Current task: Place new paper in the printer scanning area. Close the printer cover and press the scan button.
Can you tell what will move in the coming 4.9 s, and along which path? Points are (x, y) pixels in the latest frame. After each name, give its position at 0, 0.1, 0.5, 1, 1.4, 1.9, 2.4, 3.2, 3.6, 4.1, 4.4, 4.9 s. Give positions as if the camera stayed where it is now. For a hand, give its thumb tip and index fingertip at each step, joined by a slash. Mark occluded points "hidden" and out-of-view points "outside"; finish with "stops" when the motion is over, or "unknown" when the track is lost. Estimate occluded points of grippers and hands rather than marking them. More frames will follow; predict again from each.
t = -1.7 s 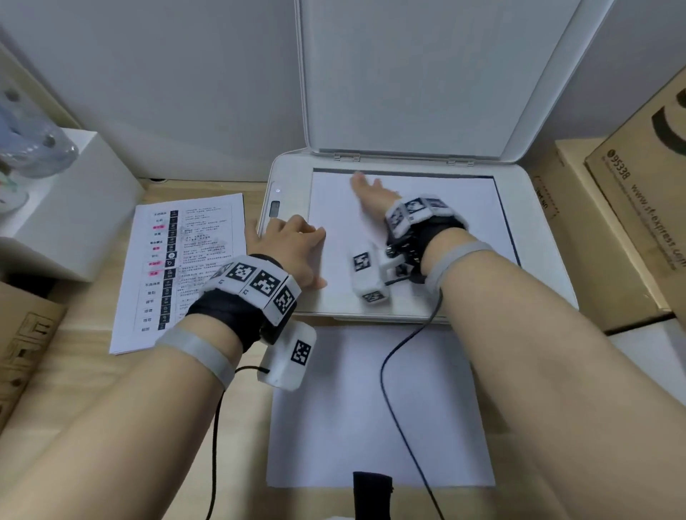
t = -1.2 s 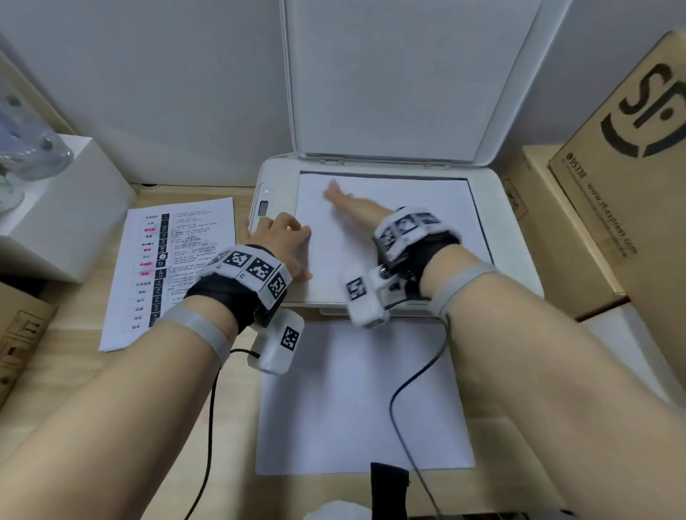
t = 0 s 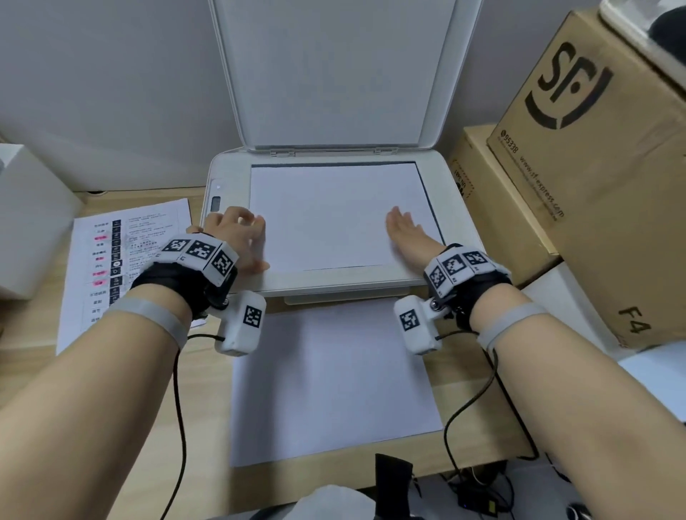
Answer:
white printer scanner lid: (341, 59) (341, 59) (341, 59) (341, 59) (343, 54) (350, 128) (343, 205) (342, 210) stops
left hand: (268, 263)/(264, 223) (268, 263)/(262, 223) (282, 217)/(274, 181) (237, 3)/(174, 10) outside/(182, 4) (173, 79)/(198, 89) (272, 247)/(243, 242) (276, 264)/(235, 222) (176, 247)/(193, 211) (179, 244)/(210, 214) (180, 237)/(204, 221) (198, 241)/(209, 222)
right hand: (404, 241)/(399, 218) (415, 236)/(410, 218) (398, 172)/(394, 168) (450, 29)/(495, 38) outside/(483, 11) (507, 86)/(502, 111) (458, 226)/(481, 213) (434, 239)/(451, 219) (430, 229)/(444, 210) stops

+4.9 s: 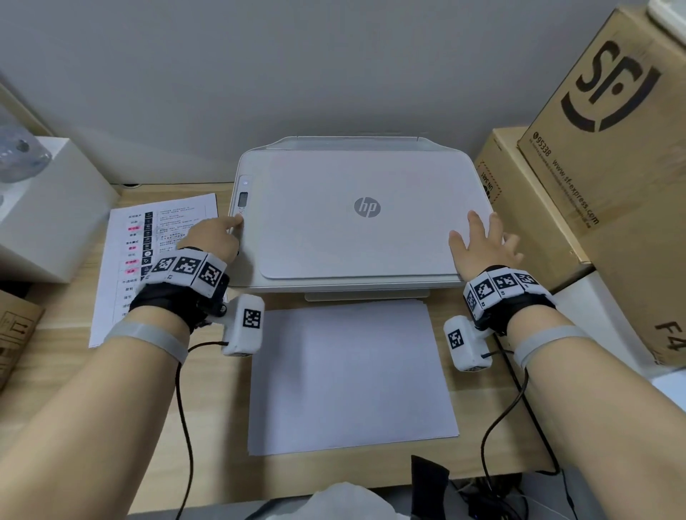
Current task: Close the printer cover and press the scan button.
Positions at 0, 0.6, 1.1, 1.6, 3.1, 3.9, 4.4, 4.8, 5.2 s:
white printer scanner lid: (368, 209) (368, 209) (368, 209) (368, 209) (368, 209) (368, 209) (368, 209) (368, 208) (384, 155)
left hand: (226, 234)/(237, 216) (283, 235)/(229, 226) (284, 236)/(226, 226) (284, 237)/(226, 227) (283, 238)/(225, 228) (282, 238)/(226, 229) (282, 239)/(223, 210) (282, 237)/(265, 223) (227, 155)/(242, 152)
right hand: (456, 232)/(472, 213) (450, 232)/(502, 214) (452, 232)/(503, 215) (451, 232)/(503, 215) (451, 231)/(498, 212) (451, 232)/(491, 216) (451, 232)/(495, 224) (473, 224)/(494, 233) (576, 149)/(549, 153)

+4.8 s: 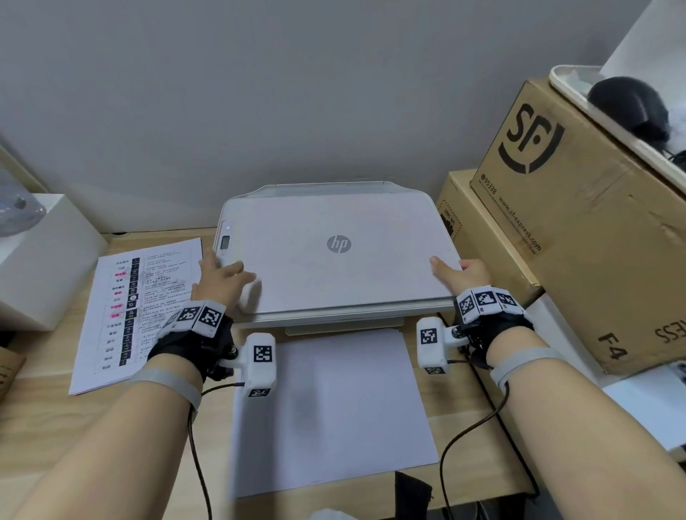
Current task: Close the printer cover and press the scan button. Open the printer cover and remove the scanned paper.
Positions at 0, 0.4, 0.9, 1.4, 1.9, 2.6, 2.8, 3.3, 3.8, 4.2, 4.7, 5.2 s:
white printer scanner lid: (339, 246) (348, 201) (340, 130) (339, 125) (340, 173) stops
plain white paper sheet: hidden (340, 254) (340, 254) (340, 254) (340, 254) (337, 250) (339, 249) (348, 238) (331, 339) (330, 388) (328, 400) (324, 400)
left hand: (260, 275)/(245, 264) (209, 205)/(223, 202) (248, 164)/(234, 126) (265, 160)/(232, 120) (271, 219)/(255, 191) (278, 288)/(264, 249) (278, 287)/(266, 249) (268, 263)/(235, 241) (233, 331)/(242, 339) (243, 382)/(251, 380) (243, 399)/(237, 396) (242, 396)/(229, 389)
right hand: (433, 256)/(455, 263) (506, 189)/(490, 193) (417, 148)/(445, 126) (409, 151)/(439, 128) (406, 207)/(422, 209) (390, 269)/(410, 247) (395, 256)/(406, 250) (429, 257)/(424, 245) (414, 336)/(417, 341) (403, 385)/(410, 392) (400, 397)/(412, 395) (385, 384)/(400, 382)

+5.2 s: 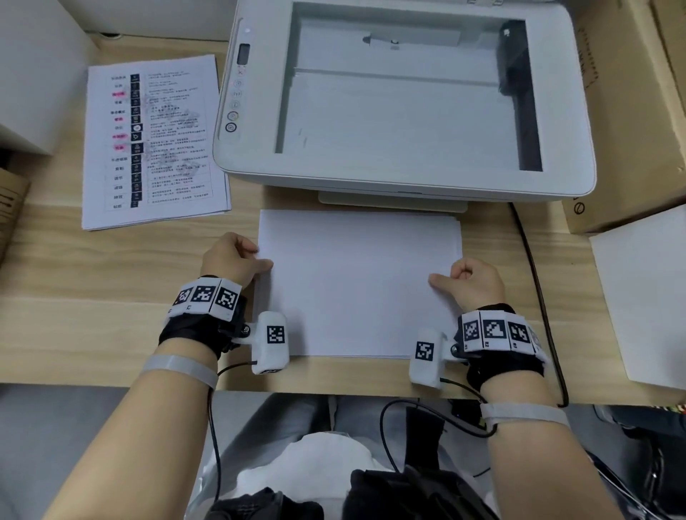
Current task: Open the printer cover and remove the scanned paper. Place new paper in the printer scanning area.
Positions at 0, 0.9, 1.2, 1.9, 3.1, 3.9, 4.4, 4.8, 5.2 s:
printed sheet with table and pink highlights: (153, 142) (153, 142) (150, 136) (98, 150) (407, 106) (409, 95) stops
left hand: (269, 261)/(254, 251) (98, 199)/(77, 193) (94, 195)/(82, 193) (43, 102)/(39, 129) (301, 122)/(301, 87) (299, 116)/(295, 78) (307, 135)/(295, 77) (305, 136)/(296, 79) (302, 145)/(296, 79)
right hand: (430, 276)/(451, 278) (208, 188)/(229, 166) (209, 195)/(226, 171) (154, 193)/(146, 163) (523, 121)/(543, 84) (507, 148)/(522, 115) (501, 150)/(525, 113) (501, 150)/(529, 111) (500, 158)/(531, 112)

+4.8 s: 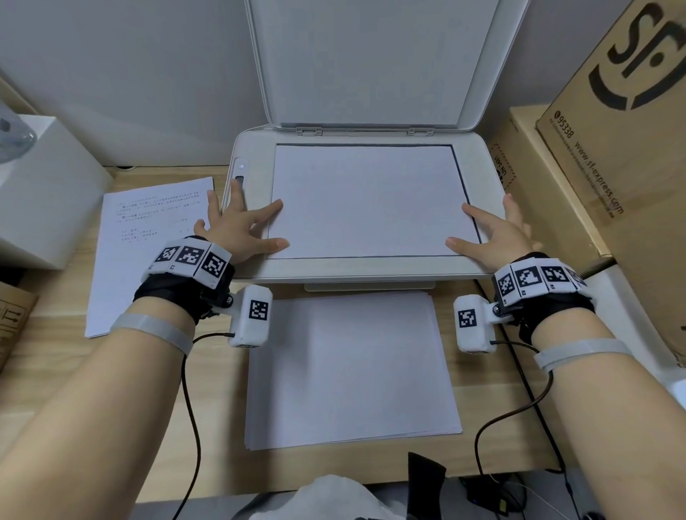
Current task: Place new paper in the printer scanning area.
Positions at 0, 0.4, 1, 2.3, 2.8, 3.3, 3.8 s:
right hand: (446, 240)/(462, 208) (447, 245)/(464, 208) (447, 245)/(465, 211) (415, 231)/(436, 210) (303, 209)/(308, 198) (326, 159)/(339, 159) (403, 119)/(442, 139)

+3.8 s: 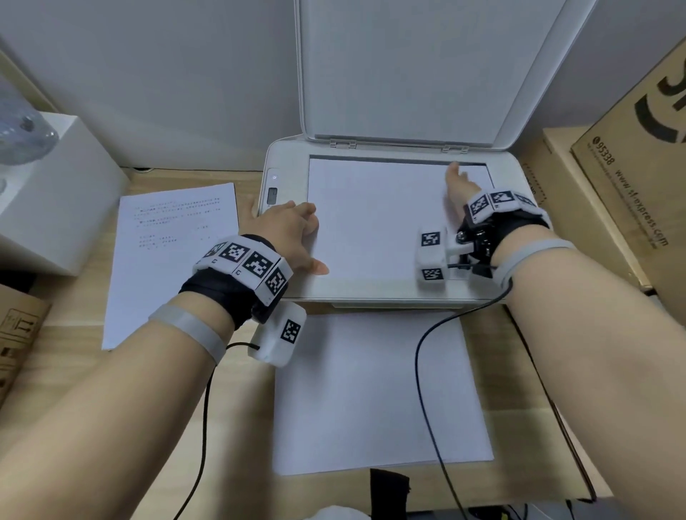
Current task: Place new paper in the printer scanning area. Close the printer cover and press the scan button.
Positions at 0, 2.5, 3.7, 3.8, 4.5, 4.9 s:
white printer scanner lid: (429, 64) (429, 64) (442, 38) (446, 48) (427, 181) (411, 215)
left hand: (330, 268)/(317, 223) (320, 265)/(305, 213) outside outside (278, 140)/(290, 161) (342, 259)/(299, 215)
right hand: (447, 138)/(480, 159) (484, 241)/(485, 233) outside outside (603, 189)/(602, 195) (524, 253)/(544, 241)

